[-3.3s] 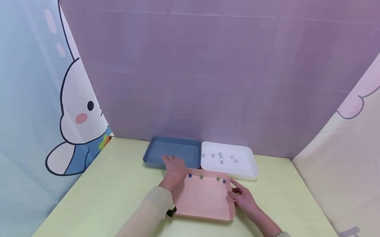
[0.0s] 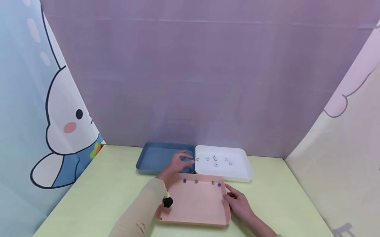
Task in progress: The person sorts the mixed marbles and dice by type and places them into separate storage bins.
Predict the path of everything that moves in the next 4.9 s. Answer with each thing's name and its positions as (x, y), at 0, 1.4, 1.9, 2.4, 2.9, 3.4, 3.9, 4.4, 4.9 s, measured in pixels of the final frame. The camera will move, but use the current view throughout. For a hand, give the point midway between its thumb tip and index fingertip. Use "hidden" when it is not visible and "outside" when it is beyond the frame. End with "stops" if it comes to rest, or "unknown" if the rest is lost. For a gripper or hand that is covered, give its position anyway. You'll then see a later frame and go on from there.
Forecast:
dark blue marble: (185, 181) (185, 181) (185, 181) (185, 181) (186, 180) (194, 173) (196, 162) (194, 159) (194, 159)
left hand: (192, 161) (185, 174) (184, 180) (182, 181) (183, 181) (193, 175) (194, 163) stops

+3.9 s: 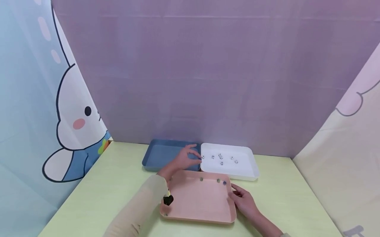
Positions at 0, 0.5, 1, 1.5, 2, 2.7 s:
left hand: (200, 161) (198, 158) (199, 159) (199, 160) (199, 163) (205, 178)

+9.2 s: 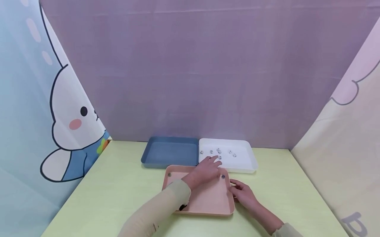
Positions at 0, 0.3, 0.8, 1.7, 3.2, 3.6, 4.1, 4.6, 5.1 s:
green marble: (217, 175) (217, 175) (216, 175) (206, 161) (198, 153) (198, 153) hidden hidden hidden
left hand: (218, 174) (216, 174) (214, 175) (205, 162) (197, 154) (197, 154) (197, 155) (197, 156) (207, 166)

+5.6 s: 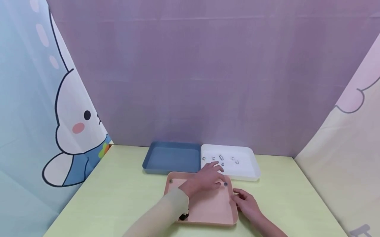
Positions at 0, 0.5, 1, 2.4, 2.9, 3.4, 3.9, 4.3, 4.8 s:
blue marble: (226, 184) (226, 184) (224, 184) (220, 180) (214, 170) (207, 163) (202, 160) stops
left hand: (222, 183) (228, 187) (226, 186) (220, 181) (214, 172) (206, 165) (201, 162) stops

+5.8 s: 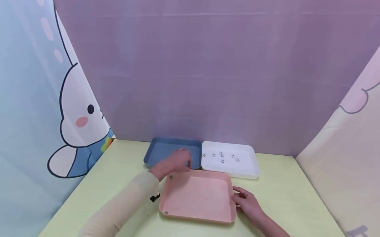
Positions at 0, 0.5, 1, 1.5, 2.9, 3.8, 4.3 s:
green marble: (170, 176) hidden hidden hidden (187, 172) (192, 166) (195, 162)
left hand: (188, 170) (177, 170) (178, 164) (175, 164) (184, 176) (191, 168) (195, 163)

